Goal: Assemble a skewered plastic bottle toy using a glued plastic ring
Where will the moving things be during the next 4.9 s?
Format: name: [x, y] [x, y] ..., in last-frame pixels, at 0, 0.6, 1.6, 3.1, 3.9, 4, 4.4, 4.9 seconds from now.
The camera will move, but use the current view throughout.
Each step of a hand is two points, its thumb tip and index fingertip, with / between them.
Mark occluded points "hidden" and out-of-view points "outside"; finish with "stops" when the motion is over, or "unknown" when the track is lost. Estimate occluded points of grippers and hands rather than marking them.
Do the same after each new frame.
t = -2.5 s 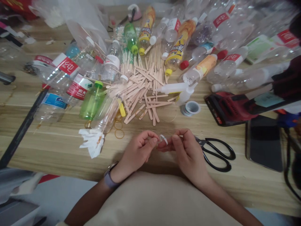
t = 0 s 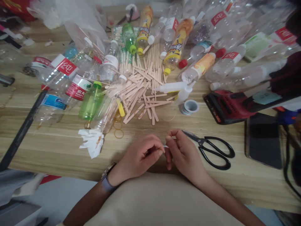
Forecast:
white plastic ring: [166, 147] [169, 144] [158, 138] [149, 146] [150, 139] [156, 140] [159, 141] [156, 143]
thin clear string: hidden [161, 144] [162, 141] [154, 143] [155, 143] hidden hidden hidden
left hand: [163, 152]/[164, 158] [155, 143]/[156, 146] [160, 137]/[157, 143] [150, 143]/[146, 153] [154, 140]/[149, 147] [155, 139]/[150, 146] [157, 137]/[152, 147] [155, 148]/[157, 153]
right hand: [166, 135]/[167, 140] [172, 129]/[173, 133] [166, 137]/[166, 140] [161, 142]/[158, 145] [160, 144]/[156, 148] [158, 147]/[155, 152] [155, 150]/[155, 157] [158, 145]/[158, 153]

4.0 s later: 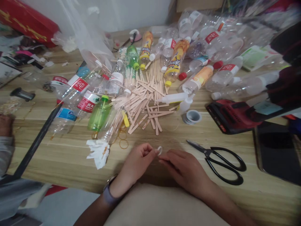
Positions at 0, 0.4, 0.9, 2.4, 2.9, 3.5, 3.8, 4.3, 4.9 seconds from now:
white plastic ring: [159, 151] [163, 152] [161, 154] hidden hidden hidden hidden [163, 156] [161, 155]
left hand: [159, 150]/[154, 157] [160, 148]/[156, 158] [159, 159]/[161, 164] [158, 158]/[161, 163] [160, 158]/[161, 160] [161, 151]/[158, 156] [162, 153]/[159, 157] [161, 153]/[159, 157] [158, 150]/[157, 155]
right hand: [162, 159]/[159, 164] [159, 162]/[160, 169] [162, 156]/[162, 164] [167, 159]/[164, 167] [166, 157]/[165, 162] [163, 156]/[162, 155] [165, 154]/[162, 156] [168, 152]/[168, 160] [167, 153]/[166, 160]

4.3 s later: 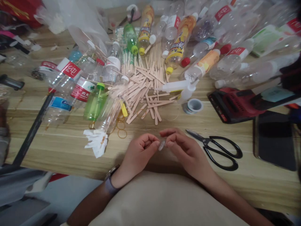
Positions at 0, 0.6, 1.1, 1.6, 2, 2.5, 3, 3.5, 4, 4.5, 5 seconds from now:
white plastic ring: [162, 145] [160, 144] [162, 144] [167, 147] [163, 143] [163, 149] [159, 155] [157, 145] [160, 137] [161, 143] [164, 143]
left hand: [160, 142]/[158, 146] [157, 139]/[156, 144] [156, 141]/[156, 145] [157, 147]/[160, 151] [152, 148]/[155, 155] [154, 144]/[149, 149] [151, 146]/[148, 151] [154, 134]/[151, 135] [160, 146]/[164, 149] [163, 148]/[162, 155] [161, 145]/[161, 155]
right hand: [168, 140]/[167, 149] [167, 142]/[165, 148] [178, 134]/[180, 145] [180, 131]/[184, 144] [169, 141]/[169, 152] [168, 139]/[171, 151] [162, 142]/[167, 155] [168, 136]/[176, 147] [172, 130]/[180, 140] [172, 133]/[179, 144] [171, 137]/[177, 150]

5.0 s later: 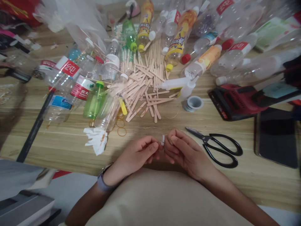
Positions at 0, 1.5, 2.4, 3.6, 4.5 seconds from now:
white plastic ring: [163, 141] [161, 143] [159, 140] [158, 135] [170, 151]
left hand: [160, 143]/[160, 152] [160, 141]/[160, 150] [156, 137]/[155, 145] [154, 136]/[153, 142] [167, 158]/[161, 168]
right hand: [169, 135]/[176, 147] [171, 134]/[171, 145] [164, 134]/[167, 145] [169, 133]/[170, 144] [161, 136]/[165, 143]

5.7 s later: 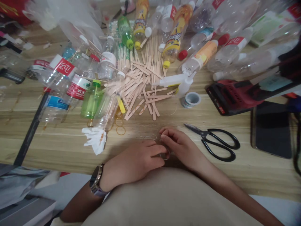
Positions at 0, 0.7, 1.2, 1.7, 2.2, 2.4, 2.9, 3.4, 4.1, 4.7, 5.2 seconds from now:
white plastic ring: [164, 155] [161, 148] [158, 143] [156, 137] [156, 138] [156, 141] [159, 142] [153, 134] [150, 133] [150, 133] [153, 130]
thin clear string: [152, 137] [149, 140] hidden hidden hidden hidden hidden [156, 142] [154, 144] stops
left hand: [161, 163]/[160, 167] [163, 165]/[164, 171] [160, 152]/[162, 156] [156, 144]/[156, 152] [157, 144]/[157, 149] [152, 141]/[154, 144] [154, 142]/[152, 148] [148, 132]/[146, 137] [144, 133]/[146, 133] [145, 132]/[146, 133] [149, 132]/[149, 136]
right hand: [159, 135]/[165, 144] [155, 140]/[159, 150] [161, 138]/[157, 131] [155, 144]/[150, 134] [159, 142]/[151, 133] [156, 148]/[148, 136] [156, 147]/[153, 141] [160, 140]/[156, 129] [161, 140]/[153, 141] [156, 142]/[153, 141] [158, 145]/[156, 148]

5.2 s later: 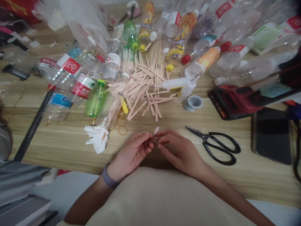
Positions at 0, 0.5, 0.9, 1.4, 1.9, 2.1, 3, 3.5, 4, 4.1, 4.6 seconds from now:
white plastic ring: [156, 131] [153, 135] [153, 140] [153, 146] [154, 152] [156, 152] [160, 157] [156, 145] [158, 143] stops
left hand: [152, 132]/[151, 136] [156, 138]/[156, 142] [158, 147]/[161, 151] [154, 141]/[155, 149] [155, 143]/[156, 149] [154, 143]/[156, 149] [156, 147]/[159, 149] [158, 138]/[153, 145] [160, 140]/[156, 148] stops
right hand: [160, 146]/[158, 149] [159, 146]/[156, 148] [160, 143]/[158, 146] [162, 140]/[159, 141] [160, 144]/[156, 149] [160, 144]/[157, 150] [163, 150]/[163, 159] [164, 145]/[160, 143] [163, 146]/[161, 148] stops

